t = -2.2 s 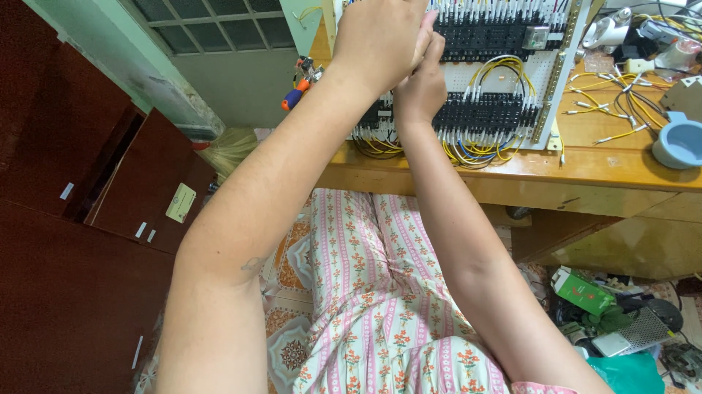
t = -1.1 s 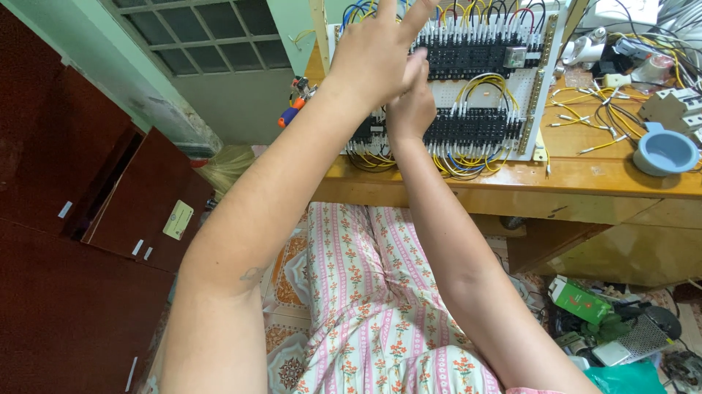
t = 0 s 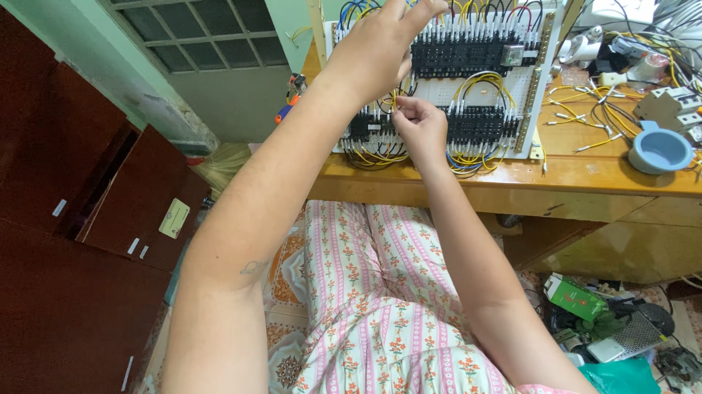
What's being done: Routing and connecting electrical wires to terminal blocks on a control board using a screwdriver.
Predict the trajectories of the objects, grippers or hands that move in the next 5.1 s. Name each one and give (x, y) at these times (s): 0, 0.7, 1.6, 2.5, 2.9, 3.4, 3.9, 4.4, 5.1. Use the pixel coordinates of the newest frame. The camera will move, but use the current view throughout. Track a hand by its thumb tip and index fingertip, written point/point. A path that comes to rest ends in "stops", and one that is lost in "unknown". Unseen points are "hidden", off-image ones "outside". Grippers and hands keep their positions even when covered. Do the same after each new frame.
orange and blue screwdriver: hidden (385, 37) (388, 113) (392, 96) (406, 80) hidden hidden hidden hidden
short yellow wire: (395, 98) (417, 77) (410, 93) (412, 89) (413, 96) hidden hidden hidden hidden
left hand: (393, 52)/(439, 8) (408, 44)/(399, 32) (392, 122)/(386, 114) (398, 105)/(390, 97) (416, 80)/(409, 68) (425, 92)/(441, 79) (432, 73)/(431, 36) (430, 67)/(438, 16) (435, 59)/(440, 6)
right hand: (397, 113)/(395, 99) (430, 76)/(446, 67) (417, 76)/(428, 75) (420, 86)/(424, 77) (420, 83)/(426, 82) (430, 84)/(428, 86) (422, 72)/(417, 83) (424, 62)/(417, 91) (419, 68)/(412, 88)

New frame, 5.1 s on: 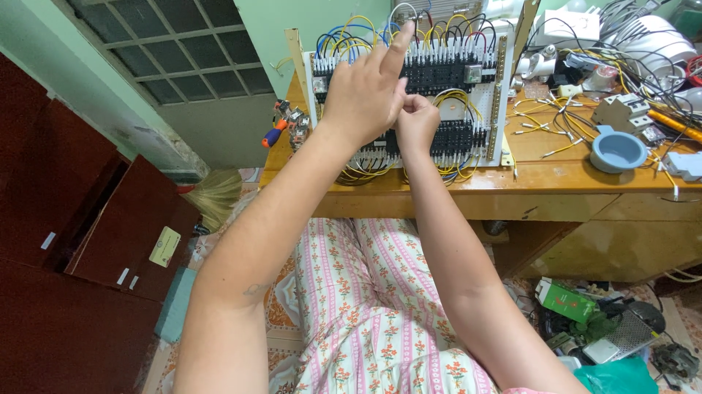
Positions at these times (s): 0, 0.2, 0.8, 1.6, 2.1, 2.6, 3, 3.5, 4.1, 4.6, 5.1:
right hand: (395, 90)/(390, 108) (397, 88)/(392, 109) (395, 84)/(388, 103) (407, 81)/(402, 117) (392, 96)/(392, 104) (397, 84)/(408, 102) (398, 87)/(411, 105) (401, 82)/(409, 101) (401, 81)/(411, 104) (404, 78)/(410, 103) (408, 78)/(413, 101)

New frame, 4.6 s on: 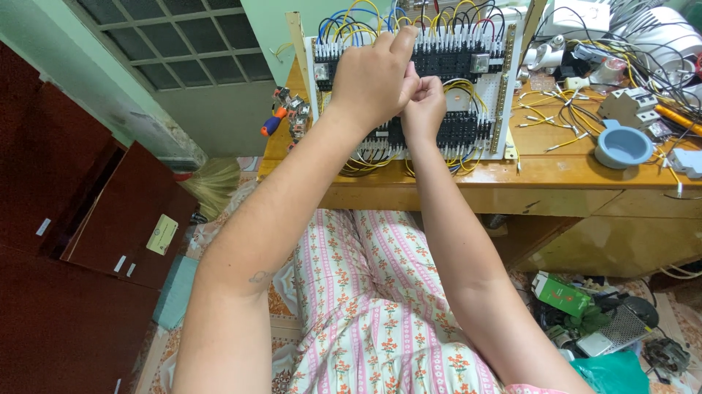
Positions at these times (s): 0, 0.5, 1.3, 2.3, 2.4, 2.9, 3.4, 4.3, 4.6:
left hand: (409, 69)/(410, 28) (413, 71)/(418, 25) (407, 67)/(411, 25) (416, 57)/(413, 16) (413, 62)/(415, 20) (412, 60)/(414, 21) (396, 61)/(422, 20) (402, 64)/(416, 34) (409, 74)/(427, 51)
right hand: (408, 65)/(414, 92) (413, 67)/(417, 90) (401, 72)/(420, 90) (402, 74)/(414, 84) (405, 69)/(414, 85) (406, 66)/(411, 83) (402, 70)/(411, 82) (406, 67)/(410, 83) (396, 84)/(411, 81)

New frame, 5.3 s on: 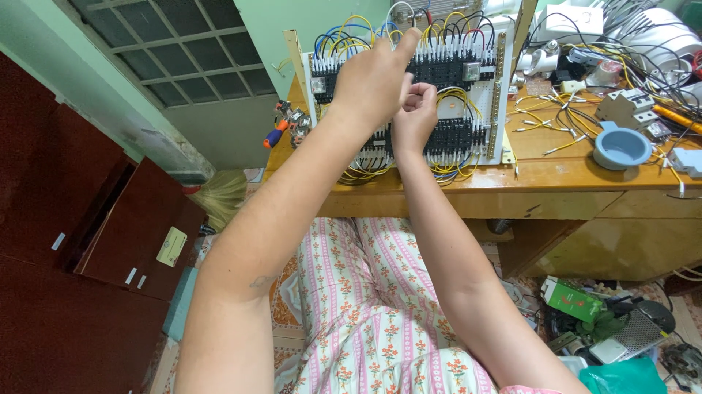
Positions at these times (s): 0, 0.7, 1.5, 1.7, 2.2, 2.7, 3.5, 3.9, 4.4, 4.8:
orange and blue screwdriver: hidden hidden hidden hidden hidden hidden hidden (389, 70) (348, 290) (359, 281)
left hand: (392, 74)/(415, 35) (391, 84)/(430, 44) (377, 77)/(384, 81) (380, 75)/(389, 81) (390, 84)/(395, 87) (408, 92)/(405, 103) (404, 89)/(408, 103) (380, 72)/(385, 69) (344, 287)/(352, 280) (360, 287)/(363, 281)
right hand: (402, 80)/(407, 94) (396, 95)/(409, 93) (395, 98)/(403, 99) (394, 106)/(399, 107) (395, 110)/(400, 115) (395, 120)/(398, 116) (394, 117)/(397, 102) (392, 114)/(395, 101) (393, 125)/(387, 112) (385, 134)/(385, 123)

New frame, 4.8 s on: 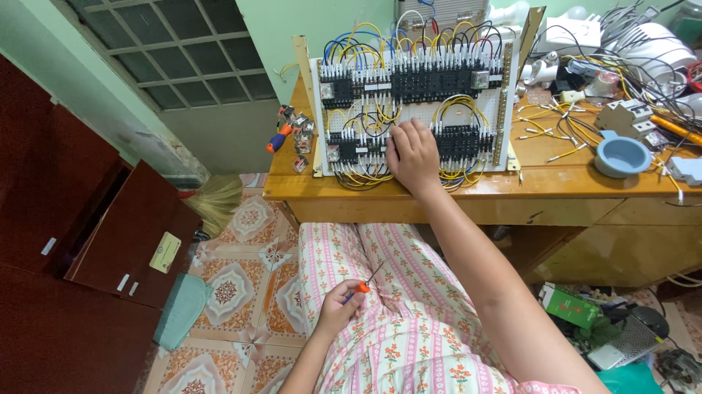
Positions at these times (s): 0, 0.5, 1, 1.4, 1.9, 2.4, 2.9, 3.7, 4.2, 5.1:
bunch of loose black and yellow wires: (570, 123) (570, 123) (570, 123) (570, 123) (570, 123) (570, 123) (577, 126) (553, 117) (569, 126) (563, 120)
right hand: (390, 140)/(391, 130) (389, 142)/(388, 133) (391, 140)/(389, 134) (391, 140)/(390, 134) (454, 146)/(449, 137) (542, 132)/(533, 113) (530, 115)/(529, 117) (575, 65)/(572, 62) (542, 89)/(540, 81) (562, 98)/(566, 104)

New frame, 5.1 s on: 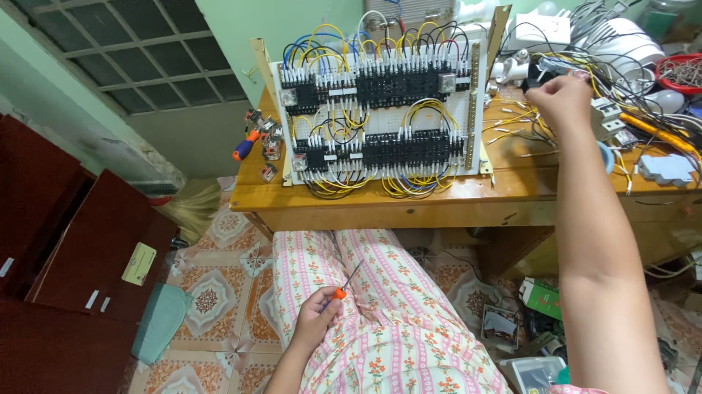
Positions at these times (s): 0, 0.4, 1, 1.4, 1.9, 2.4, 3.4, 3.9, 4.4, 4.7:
orange and blue screwdriver: (338, 294) (339, 294) (340, 296) (339, 296) (311, 294) (307, 294) (317, 301) (309, 292) (320, 287) (326, 290)
short black wire with white ends: hidden hidden (538, 117) (548, 105) (349, 286) (333, 300) (332, 318) (338, 297) (350, 297) (350, 301)
left hand: (338, 300)/(341, 292) (339, 300)/(342, 293) (339, 302)/(342, 294) (338, 301)/(341, 293) (321, 297)/(329, 284) (314, 291)/(322, 295) (330, 305)/(333, 306) (315, 289)/(325, 294) (328, 284)/(337, 292) (340, 290)/(342, 296)
right hand: (532, 98)/(536, 103) (534, 76)/(531, 63) (526, 127)/(543, 135) (552, 92)/(547, 94) (353, 274)/(352, 274) (341, 303)/(339, 299) (339, 334)/(336, 331) (343, 290)/(340, 275) (348, 280)/(351, 279) (347, 294)/(353, 288)

